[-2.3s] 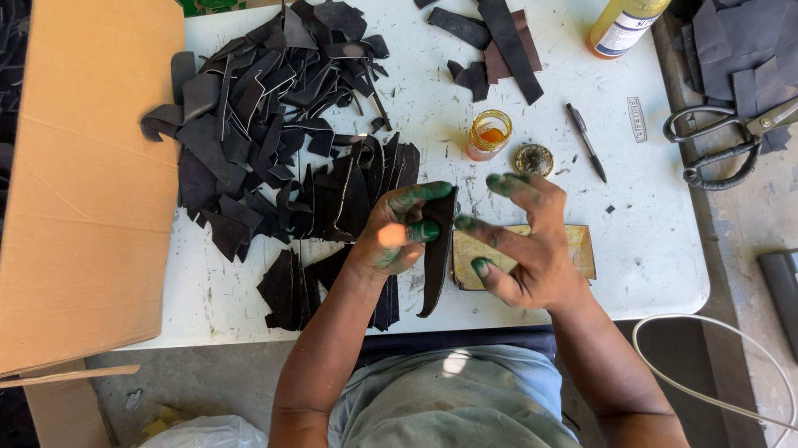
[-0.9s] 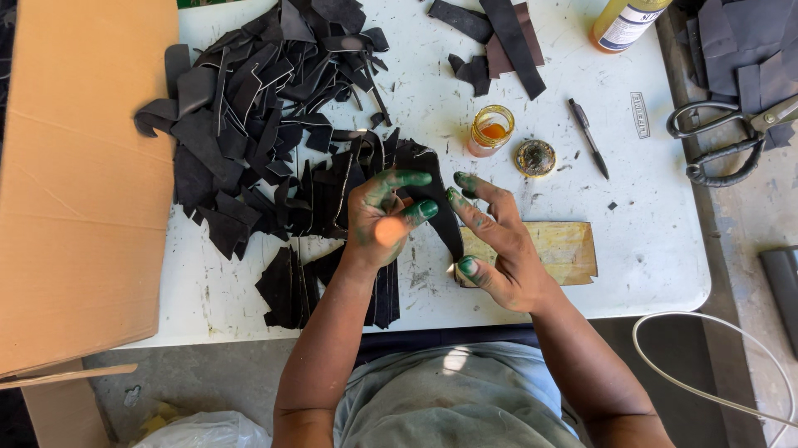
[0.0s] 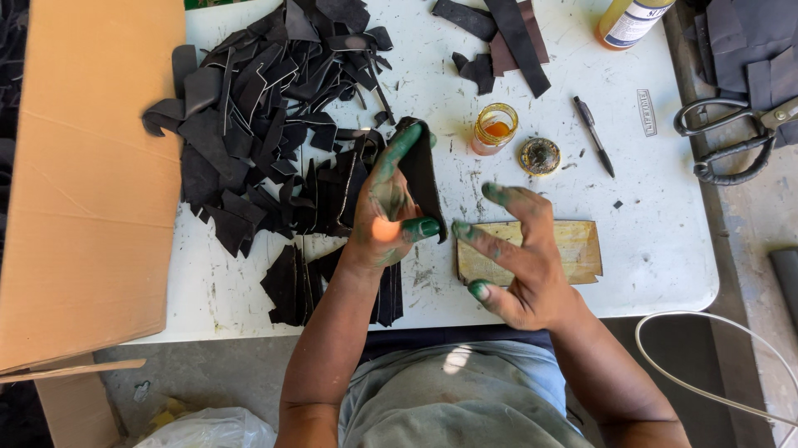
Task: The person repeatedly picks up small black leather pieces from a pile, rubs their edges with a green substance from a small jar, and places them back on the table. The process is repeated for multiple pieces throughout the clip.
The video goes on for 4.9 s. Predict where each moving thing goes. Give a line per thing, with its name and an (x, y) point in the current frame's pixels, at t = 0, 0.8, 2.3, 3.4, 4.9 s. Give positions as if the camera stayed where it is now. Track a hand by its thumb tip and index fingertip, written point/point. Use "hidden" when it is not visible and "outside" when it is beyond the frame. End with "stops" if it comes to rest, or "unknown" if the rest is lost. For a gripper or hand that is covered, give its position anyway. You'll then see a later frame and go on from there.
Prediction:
black leather piece: (421, 178) (420, 208) (377, 157) hidden hidden
left hand: (430, 227)/(414, 131) (413, 219)/(415, 159) (368, 177)/(360, 178) (378, 152)/(362, 129) (424, 191)/(404, 115)
right hand: (471, 291)/(461, 239) (469, 316)/(455, 268) (503, 233)/(512, 193) (505, 221)/(526, 176) (458, 189)/(508, 108)

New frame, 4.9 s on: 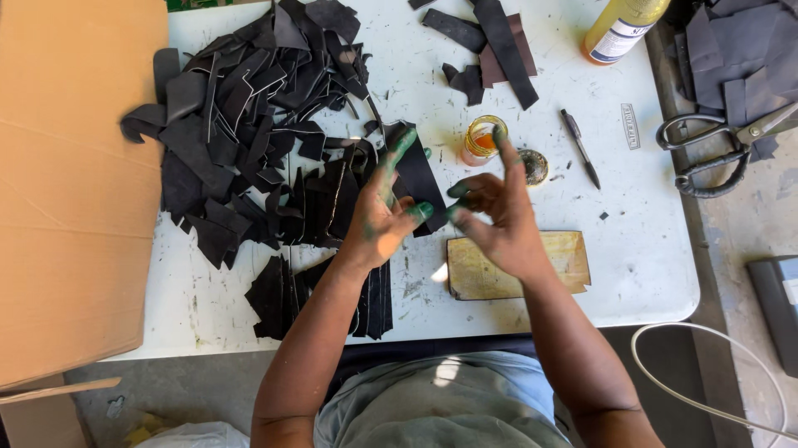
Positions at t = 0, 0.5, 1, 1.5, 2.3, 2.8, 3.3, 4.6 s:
black leather piece: (418, 178) (419, 193) (419, 201) (421, 237) (423, 244) (423, 244) (416, 236) (415, 217)
left hand: (423, 213)/(403, 138) (414, 189)/(404, 154) (422, 195)/(417, 152) (417, 230)/(419, 190) (416, 240)/(421, 194) (418, 233)/(423, 189) (397, 234)/(404, 191) (406, 228)/(402, 191)
right hand: (457, 213)/(506, 135) (447, 233)/(481, 157) (431, 242)/(459, 169) (479, 255)/(464, 208) (472, 266)/(454, 226) (455, 263)/(454, 216) (506, 176)/(497, 149) (464, 276)/(454, 217)

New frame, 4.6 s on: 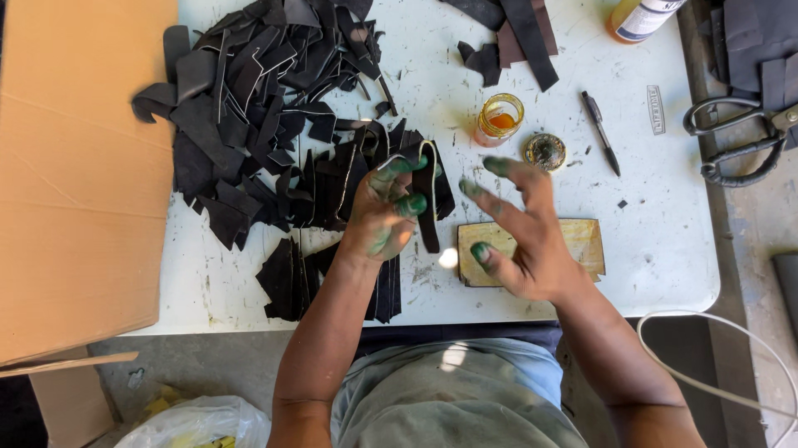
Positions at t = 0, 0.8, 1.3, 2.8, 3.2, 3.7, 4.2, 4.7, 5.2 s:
black leather piece: (426, 193) (414, 156) (420, 157) (416, 204) (412, 197) (418, 214) (421, 164) (418, 165) (425, 157)
left hand: (417, 204)/(413, 166) (426, 208)/(406, 131) (432, 217)/(410, 139) (410, 239)/(411, 179) (401, 195)/(393, 154) (410, 217)/(400, 212) (421, 216)/(421, 204) (431, 219)/(423, 188) (347, 109)/(334, 99)
right hand: (475, 254)/(466, 192) (459, 269)/(454, 217) (480, 260)/(464, 229) (468, 234)/(457, 193) (498, 215)/(509, 164) (443, 177)/(410, 165) (417, 146)/(411, 62) (421, 134)/(395, 64) (516, 117)/(525, 51)

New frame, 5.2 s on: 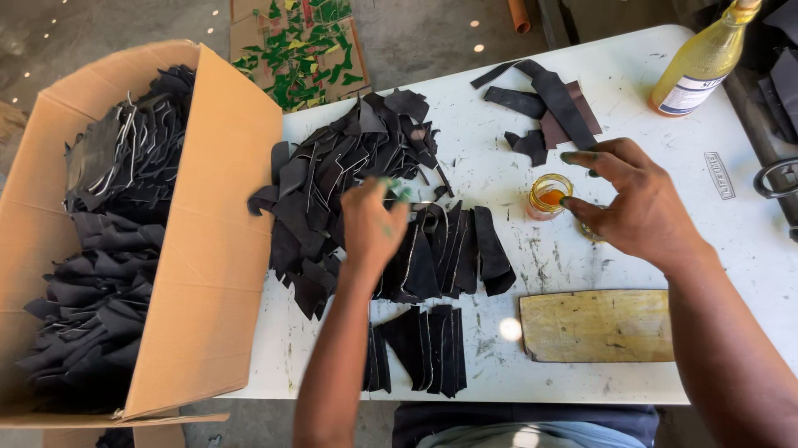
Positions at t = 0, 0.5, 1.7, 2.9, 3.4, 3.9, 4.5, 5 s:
black leather piece: hidden hidden (458, 208) (491, 235) (497, 285) (484, 291) (479, 299) (477, 296)
left hand: (405, 197)/(394, 188) (417, 148)/(422, 145) (459, 222)/(448, 174) (484, 256)/(456, 198) (492, 302)/(491, 271) (482, 286)/(482, 251) (474, 290)/(482, 254) (471, 290)/(480, 253)
right hand: (560, 201)/(563, 147) (531, 220)/(530, 190) (474, 226)/(515, 155) (485, 269)/(510, 198) (508, 256)/(515, 182) (557, 290)/(530, 239) (519, 305)/(515, 250) (510, 326)/(503, 277)

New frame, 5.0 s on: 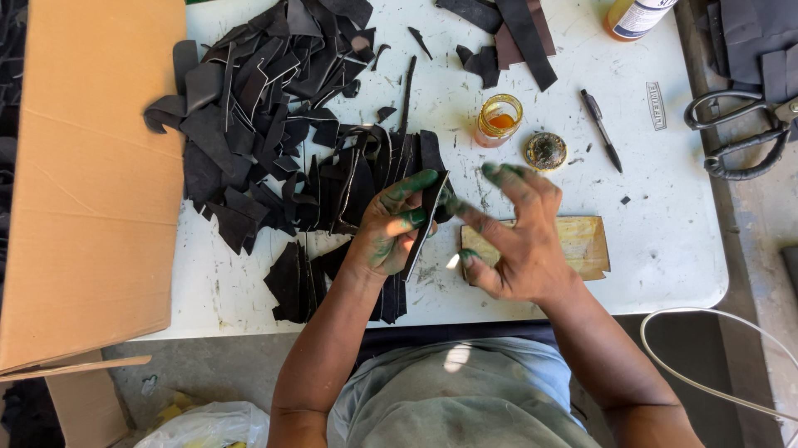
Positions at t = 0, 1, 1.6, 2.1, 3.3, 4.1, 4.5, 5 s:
black leather piece: (425, 224) (412, 192) (425, 183) (424, 182) (399, 182) (420, 165) stops
left hand: (419, 218)/(430, 178) (402, 206)/(399, 160) (414, 213)/(420, 152) (412, 220)/(423, 145) (398, 182)/(396, 172) (375, 173)/(396, 161) (272, 143)/(280, 128) (307, 125)/(317, 114)
right hand: (458, 253)/(452, 202) (472, 201)/(459, 140) (450, 276)/(434, 229) (455, 281)/(443, 229) (532, 200)/(550, 152) (528, 195)/(541, 153) (512, 190)/(531, 154) (476, 175)/(486, 123)

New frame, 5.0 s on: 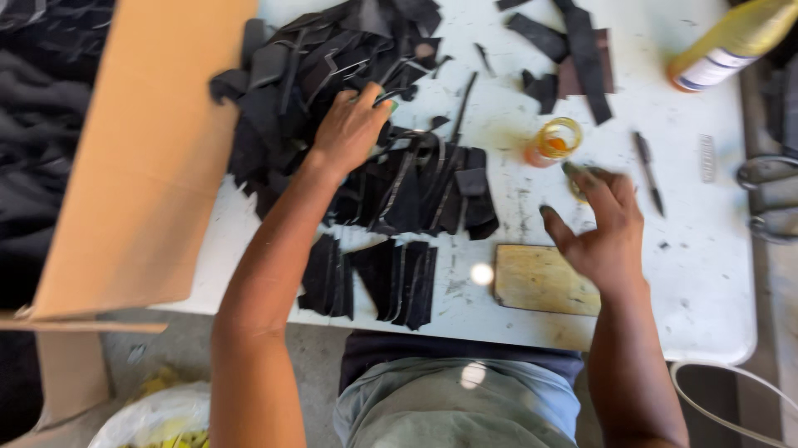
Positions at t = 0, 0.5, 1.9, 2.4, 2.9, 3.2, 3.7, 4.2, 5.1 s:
black leather piece: hidden (372, 72) (486, 192) (488, 232) (484, 224) (485, 225) (492, 214) (500, 209) (503, 202)
left hand: (371, 122)/(382, 113) (364, 79)/(351, 70) (480, 202)/(483, 170) (486, 226)/(500, 184) (479, 221)/(496, 179) (481, 222)/(496, 179) (479, 230)/(497, 180) (486, 241)/(507, 174) (483, 253)/(512, 165)
right hand: (541, 203)/(566, 156) (553, 181)/(564, 148) (557, 268)/(539, 210) (536, 247)/(529, 185) (522, 278)/(513, 227) (516, 287)/(514, 231) (506, 294)/(505, 237) (507, 304)/(507, 252) (517, 330)/(501, 277)

